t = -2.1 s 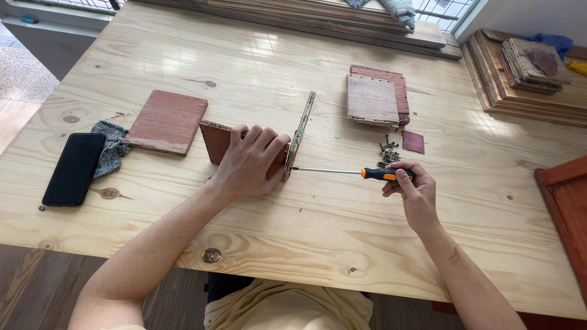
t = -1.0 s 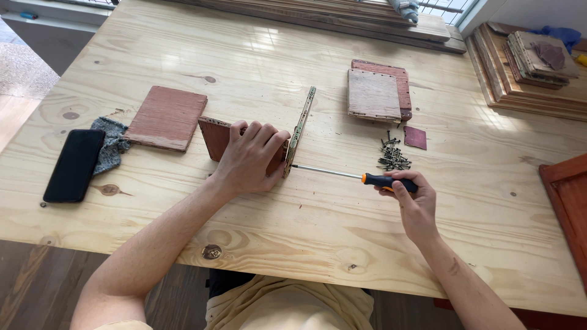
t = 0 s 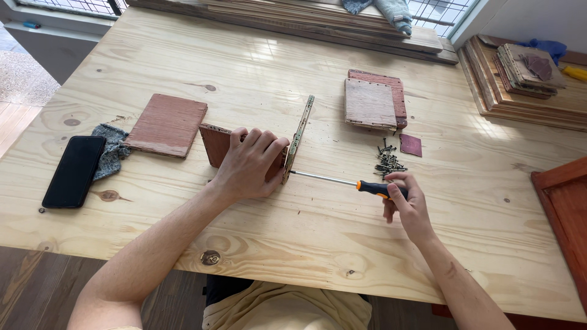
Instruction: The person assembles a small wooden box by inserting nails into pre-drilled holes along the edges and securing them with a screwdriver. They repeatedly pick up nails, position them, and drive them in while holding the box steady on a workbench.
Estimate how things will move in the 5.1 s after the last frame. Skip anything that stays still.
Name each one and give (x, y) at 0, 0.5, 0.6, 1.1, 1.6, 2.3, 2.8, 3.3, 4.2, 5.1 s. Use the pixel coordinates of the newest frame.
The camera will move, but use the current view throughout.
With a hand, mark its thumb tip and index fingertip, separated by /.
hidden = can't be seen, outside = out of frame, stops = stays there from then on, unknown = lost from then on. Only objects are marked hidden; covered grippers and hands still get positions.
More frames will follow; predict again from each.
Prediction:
right hand: (393, 184)/(388, 178) (392, 189)/(390, 180) (395, 188)/(393, 180) (395, 185)/(385, 185) (396, 187)/(395, 175) (395, 186)/(388, 183) (396, 191)/(406, 174) (395, 187)/(401, 174) (396, 183)/(397, 177) (395, 192)/(408, 170)

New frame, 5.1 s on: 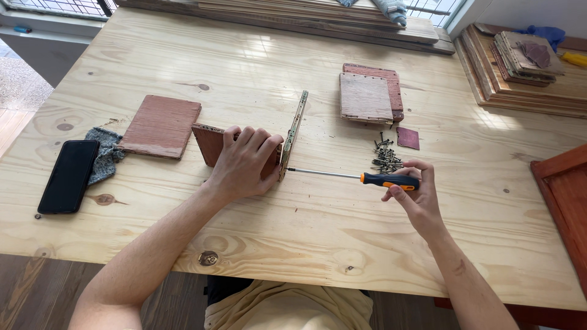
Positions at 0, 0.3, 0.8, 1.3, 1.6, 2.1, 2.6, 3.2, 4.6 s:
black and orange screwdriver: (367, 178) (367, 179) (367, 179) (368, 179) (354, 190) (367, 182) stops
right hand: (394, 187)/(406, 164) (391, 187)/(407, 165) (386, 189)/(398, 170) (395, 182)/(397, 171) (382, 187)/(383, 176) (398, 178)/(394, 175) (401, 178)/(397, 177) (397, 176)/(389, 174) (391, 178)/(391, 179)

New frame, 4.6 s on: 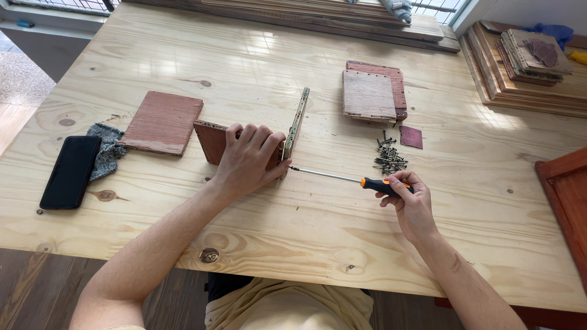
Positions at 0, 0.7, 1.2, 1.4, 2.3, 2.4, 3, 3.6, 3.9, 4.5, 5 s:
black and orange screwdriver: (368, 183) (365, 182) (367, 181) (368, 180) (369, 180) (368, 182) (344, 195) (320, 212) (320, 212) (321, 211) (365, 181)
right hand: (393, 178)/(393, 179) (392, 177)/(391, 177) (396, 180)/(394, 168) (395, 182)/(397, 170) (390, 192)/(398, 170) (396, 179)/(392, 172) (364, 205)/(367, 195) (290, 166)/(292, 169) (308, 173)/(311, 174) (345, 228)/(342, 198) (393, 180)/(385, 175)

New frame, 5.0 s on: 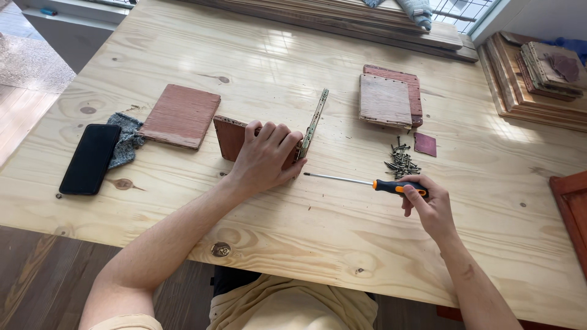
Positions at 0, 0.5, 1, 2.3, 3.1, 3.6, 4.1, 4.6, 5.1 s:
right hand: (408, 186)/(400, 181) (404, 185)/(397, 183) (404, 186)/(396, 184) (404, 189)/(397, 188) (401, 188)/(397, 180) stops

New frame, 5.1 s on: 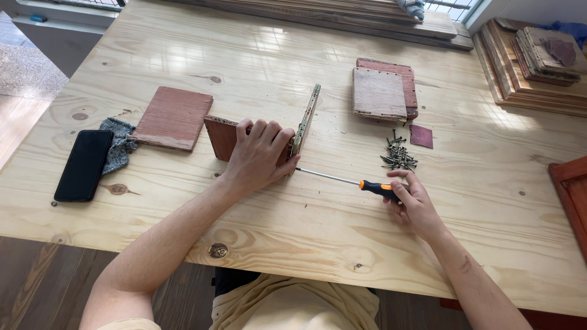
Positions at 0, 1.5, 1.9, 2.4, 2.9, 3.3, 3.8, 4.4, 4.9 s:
right hand: (395, 181)/(389, 175) (395, 189)/(393, 175) (394, 187)/(393, 174) (396, 185)/(393, 169) (397, 181)/(388, 180) (403, 176)/(394, 173) (401, 180)/(398, 173) stops

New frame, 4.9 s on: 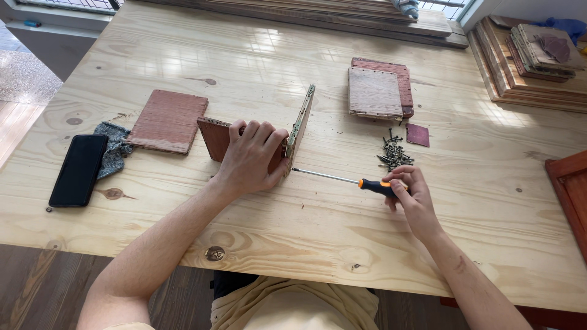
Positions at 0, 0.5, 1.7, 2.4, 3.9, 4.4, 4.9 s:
black and orange screwdriver: (365, 184) (367, 182) (336, 206) (322, 242) stops
left hand: (285, 162)/(284, 135) (285, 162)/(285, 135) (284, 160)/(295, 132) (290, 162)/(297, 137) (297, 158)/(299, 132) stops
right hand: (395, 180)/(397, 173) (388, 188)/(396, 166) (348, 209)/(348, 203) (305, 173)/(304, 169) (309, 172)/(308, 166) (328, 161)/(329, 156) (337, 166)/(343, 145)

